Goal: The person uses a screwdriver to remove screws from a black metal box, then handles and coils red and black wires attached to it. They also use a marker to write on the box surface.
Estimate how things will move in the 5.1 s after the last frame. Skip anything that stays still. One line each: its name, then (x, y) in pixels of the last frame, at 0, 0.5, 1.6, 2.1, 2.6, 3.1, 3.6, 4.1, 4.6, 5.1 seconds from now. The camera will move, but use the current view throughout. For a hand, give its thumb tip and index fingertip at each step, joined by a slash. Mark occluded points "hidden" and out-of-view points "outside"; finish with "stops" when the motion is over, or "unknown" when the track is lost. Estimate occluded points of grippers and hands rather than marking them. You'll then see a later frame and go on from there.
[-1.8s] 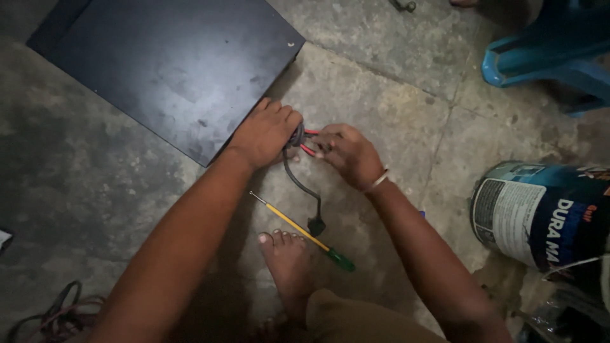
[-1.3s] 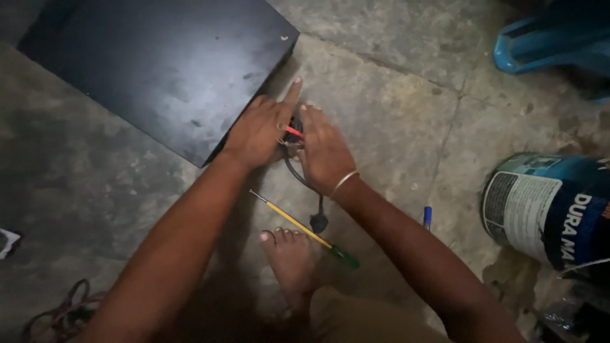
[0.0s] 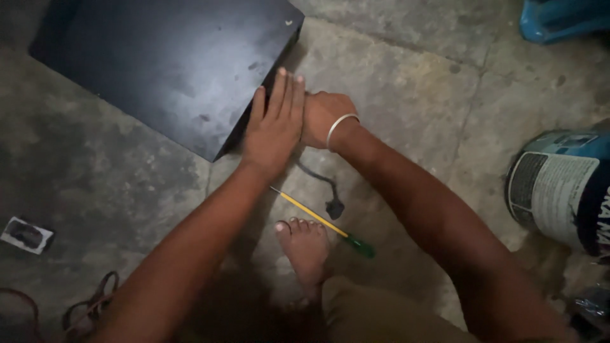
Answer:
red and black wire bundle: (308, 122) (321, 123) (315, 120) (314, 112) (313, 121) (310, 119) (308, 125) (306, 131) (318, 139) (318, 138)
black power cord with plug: (322, 179) (310, 166) (304, 102) (308, 140) (303, 156) (299, 150) (294, 96) (304, 96) (303, 128) (301, 155)
left hand: (294, 117)/(299, 82) (292, 117)/(294, 108) (305, 134)/(296, 94) (306, 130)/(295, 89) (308, 134)/(297, 98) (294, 149)/(286, 100) (297, 117)/(286, 112) (283, 123)/(285, 95) (298, 129)/(305, 106) (297, 143)/(294, 117)
right hand: (300, 123)/(306, 107) (309, 179)/(307, 170) (307, 100)/(305, 109) (300, 141)/(297, 153) (298, 164)/(297, 155) (298, 172)/(309, 167) (297, 92)/(294, 78) (301, 105)/(296, 94) (315, 117)/(309, 113) (297, 166)/(298, 162)

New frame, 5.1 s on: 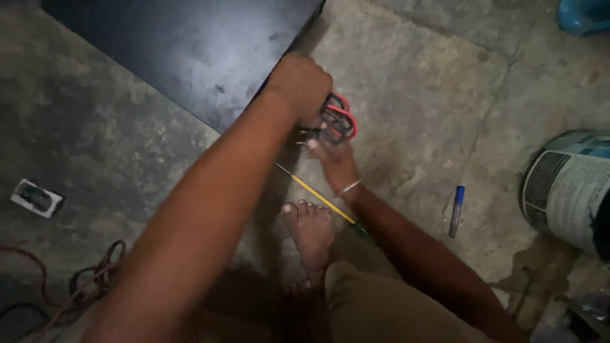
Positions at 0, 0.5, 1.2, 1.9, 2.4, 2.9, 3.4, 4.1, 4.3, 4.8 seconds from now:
red and black wire bundle: (336, 116) (328, 121) (330, 124) (304, 103) stops
black power cord with plug: (316, 135) (307, 137) (294, 139) (280, 123) (268, 105) (263, 108) stops
yellow screwdriver with green handle: (324, 200) (324, 200) (324, 200) (324, 200) (324, 200) (324, 200) (324, 200) (324, 200) (324, 200) (264, 226)
left hand: (314, 120)/(312, 93) (316, 102)/(317, 93) (314, 120)/(320, 107) unknown
right hand: (311, 146)/(313, 142) (285, 158)/(280, 150) (287, 148)/(290, 130) (275, 129)/(279, 117) (264, 106)/(265, 99) (263, 99)/(258, 100) (263, 106)/(257, 99) (270, 157)/(276, 126) (335, 214)/(335, 195) (315, 213)/(311, 205)

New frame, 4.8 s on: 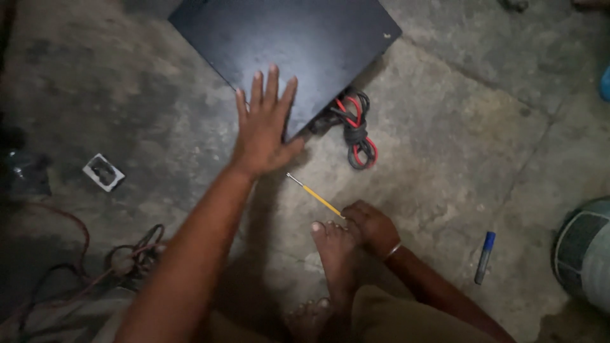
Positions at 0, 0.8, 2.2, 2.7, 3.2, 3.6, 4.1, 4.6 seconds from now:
yellow screwdriver with green handle: (332, 209) (325, 206) (295, 201) stops
marker with blue cap: (484, 257) (484, 257) (446, 230) (397, 214) (372, 142) (308, 21) (303, 16) (302, 17)
left hand: (310, 141)/(291, 76) (272, 192)/(257, 169) (337, 216)/(354, 190) (356, 232)/(355, 218) (286, 222)/(286, 204) (218, 255)/(215, 247) (221, 255)/(217, 243) (227, 253)/(226, 238)
right hand: (350, 223)/(347, 214) (353, 224)/(352, 212) (439, 242)/(448, 238) (388, 206)/(371, 219) (351, 142)/(353, 138) (283, 24)/(288, 17) (279, 22)/(283, 15) (278, 20)/(284, 14)

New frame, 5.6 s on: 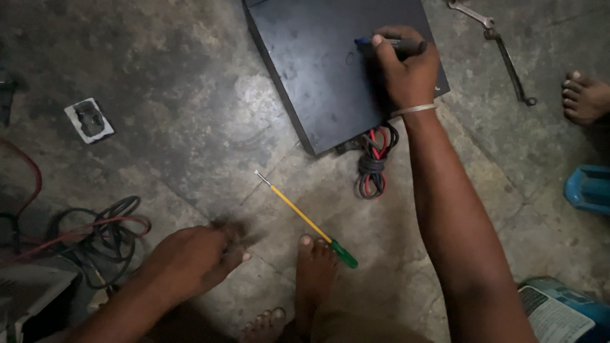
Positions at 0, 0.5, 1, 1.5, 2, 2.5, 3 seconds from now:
marker with blue cap: (392, 44) (397, 47) (414, 57) (344, 214) (334, 260) (381, 250) (409, 243)
left hand: (243, 254)/(235, 243) (245, 252)/(241, 231) (251, 242)/(236, 239) (280, 195)/(302, 193) (324, 243)/(317, 235) (314, 241)/(309, 199) (291, 224)/(285, 195)
right hand: (379, 40)/(383, 37) (383, 42)/(387, 38) (398, 48)/(401, 49) (339, 217)/(330, 207) (306, 263)/(307, 248) (331, 244)/(338, 239) (343, 252)/(343, 234)

